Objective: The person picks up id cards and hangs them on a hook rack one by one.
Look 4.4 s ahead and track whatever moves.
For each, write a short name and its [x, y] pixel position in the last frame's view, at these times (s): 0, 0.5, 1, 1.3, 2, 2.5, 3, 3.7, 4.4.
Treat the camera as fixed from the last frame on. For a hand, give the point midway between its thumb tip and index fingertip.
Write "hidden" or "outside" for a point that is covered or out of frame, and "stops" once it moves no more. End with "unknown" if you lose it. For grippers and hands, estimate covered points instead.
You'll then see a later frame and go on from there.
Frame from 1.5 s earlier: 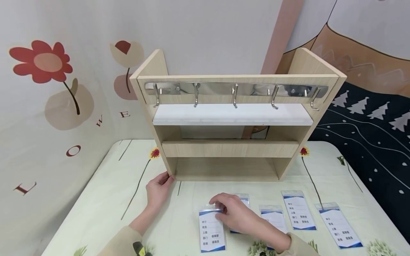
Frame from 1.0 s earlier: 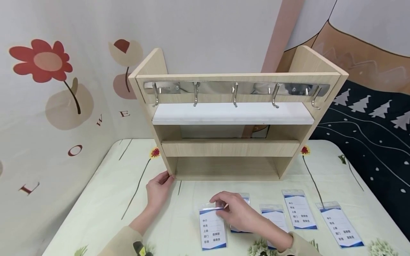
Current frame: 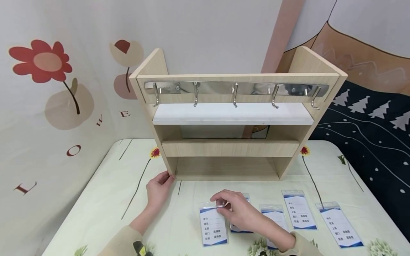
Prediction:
blue and white ID card in clear sleeve: [213, 225] [214, 220] [212, 219] [211, 216] [207, 207] [204, 203] [202, 201] [201, 197] [200, 196]
right hand: [208, 207] [210, 203] [209, 202] [208, 199] [204, 192] [202, 188] [201, 186] [200, 182] [198, 181]

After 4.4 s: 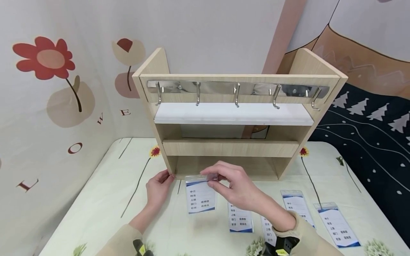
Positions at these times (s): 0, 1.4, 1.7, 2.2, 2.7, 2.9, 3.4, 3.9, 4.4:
blue and white ID card in clear sleeve: [201, 195] [191, 173] [192, 170] [195, 164] [196, 154] [196, 151] [193, 141] [190, 132] [180, 126]
right hand: [199, 180] [190, 159] [190, 156] [191, 150] [192, 143] [193, 140] [193, 130] [190, 120] [180, 115]

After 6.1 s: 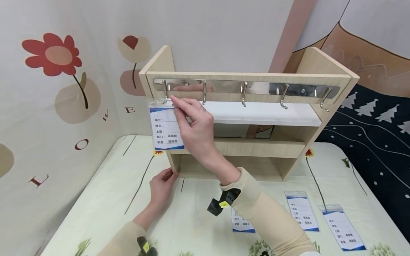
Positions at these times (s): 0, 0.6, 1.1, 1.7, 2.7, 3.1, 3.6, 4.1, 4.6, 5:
right hand: [166, 103] [175, 109] [195, 129] [219, 158] [247, 189] [249, 192] [248, 201] [248, 204] [247, 203] [243, 199]

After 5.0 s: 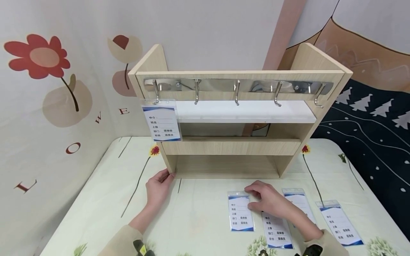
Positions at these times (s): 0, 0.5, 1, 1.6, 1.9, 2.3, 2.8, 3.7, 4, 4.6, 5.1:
blue and white ID card in clear sleeve: [240, 211] [240, 211] [241, 211] [240, 212] [240, 214] [241, 211] [241, 208] [239, 206] [239, 205] [237, 203] [237, 202]
right hand: [241, 199] [238, 198] [239, 201] [238, 201] [239, 199] [240, 196] [239, 191] [237, 190] stops

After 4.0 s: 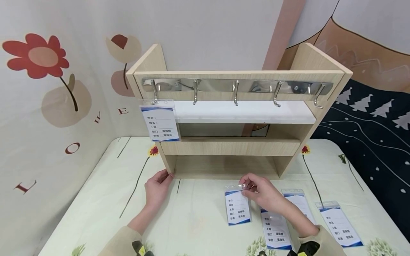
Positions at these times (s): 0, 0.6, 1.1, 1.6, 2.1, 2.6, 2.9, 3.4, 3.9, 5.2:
blue and white ID card in clear sleeve: [238, 206] [236, 204] [236, 202] [235, 199] [234, 197] [232, 194] [232, 193] [233, 193] hidden [231, 187]

